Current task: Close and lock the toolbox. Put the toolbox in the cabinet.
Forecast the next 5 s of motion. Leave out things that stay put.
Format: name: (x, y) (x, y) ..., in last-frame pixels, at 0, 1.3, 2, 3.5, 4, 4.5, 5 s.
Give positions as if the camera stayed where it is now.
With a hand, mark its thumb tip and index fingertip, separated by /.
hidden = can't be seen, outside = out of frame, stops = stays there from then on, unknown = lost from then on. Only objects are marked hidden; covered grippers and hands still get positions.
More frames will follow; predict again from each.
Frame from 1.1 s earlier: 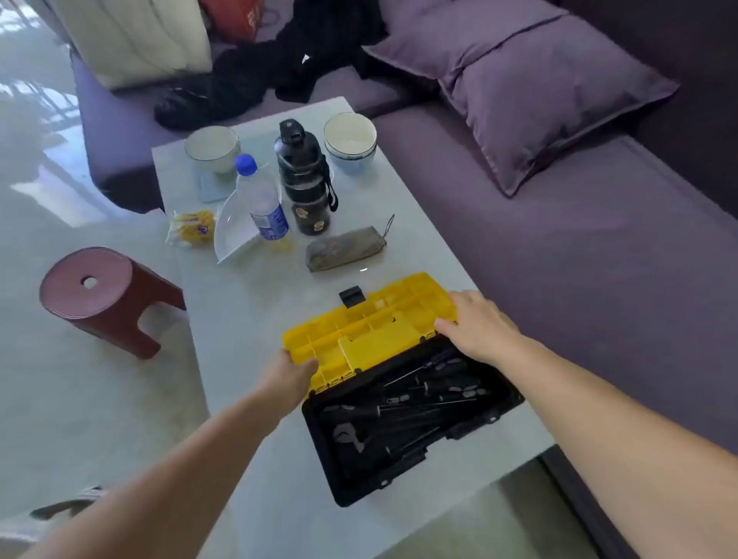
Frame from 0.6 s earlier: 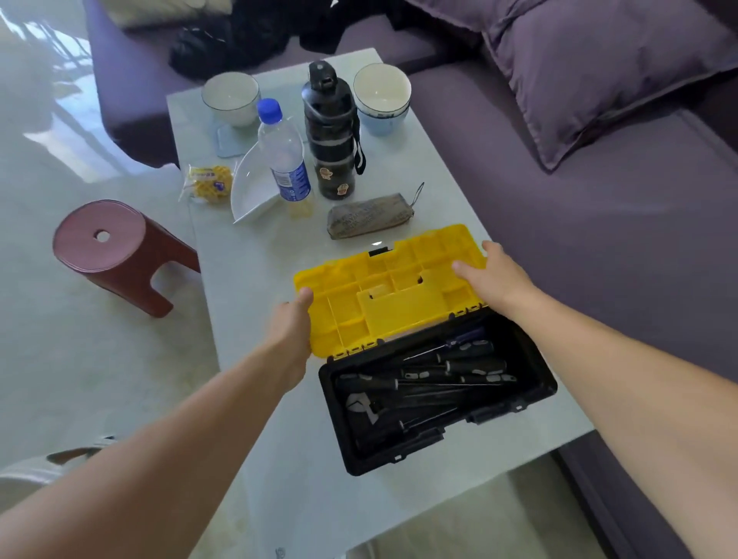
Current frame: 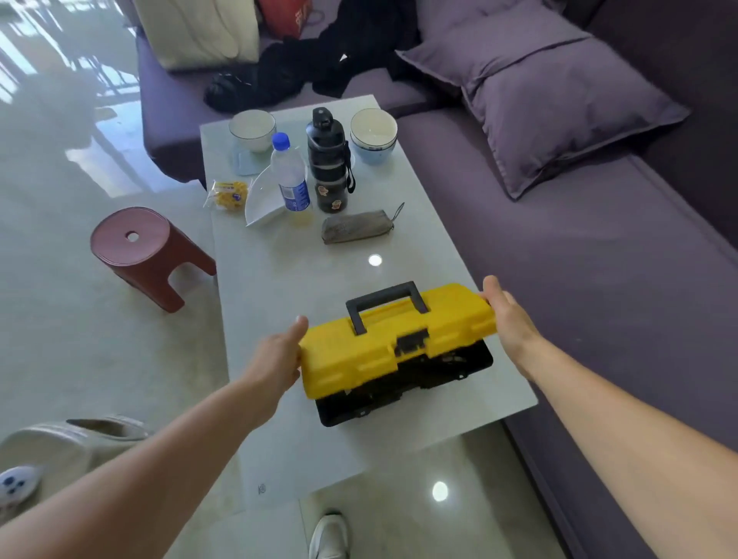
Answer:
yellow and black toolbox: (399, 349) (394, 356) (428, 371) hidden hidden hidden hidden
left hand: (305, 319)/(299, 342) (403, 390)/(375, 317) (438, 352)/(435, 352) unknown
right hand: (489, 273)/(478, 288) (407, 382)/(399, 384) (436, 395)/(425, 401) unknown

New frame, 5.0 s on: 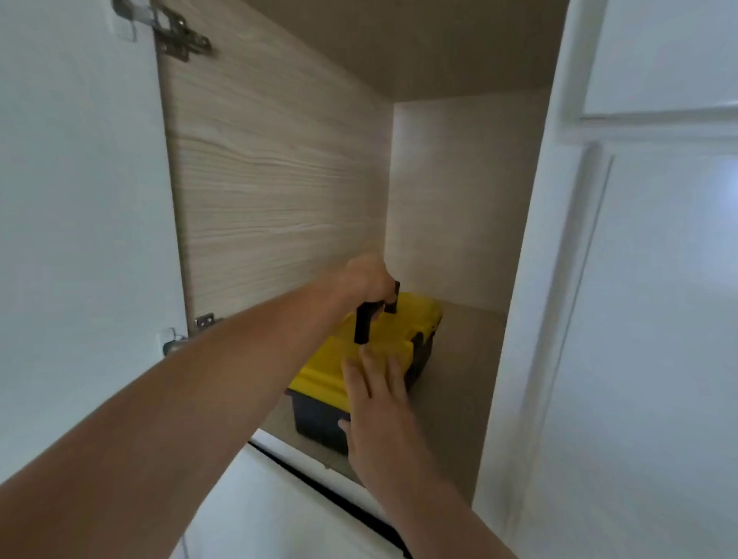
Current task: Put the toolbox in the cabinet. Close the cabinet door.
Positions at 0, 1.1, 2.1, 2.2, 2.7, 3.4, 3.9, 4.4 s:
yellow and black toolbox: (367, 363) (348, 371) (259, 545) (259, 545) (259, 545) hidden hidden hidden
white cabinet door: (81, 219) (81, 219) (81, 219) (81, 219) outside (300, 191) (337, 208) (334, 205)
left hand: (394, 299)/(383, 305) (341, 319)/(345, 336) unknown
right hand: (335, 414)/(345, 350) (341, 390)/(360, 349) outside outside unknown

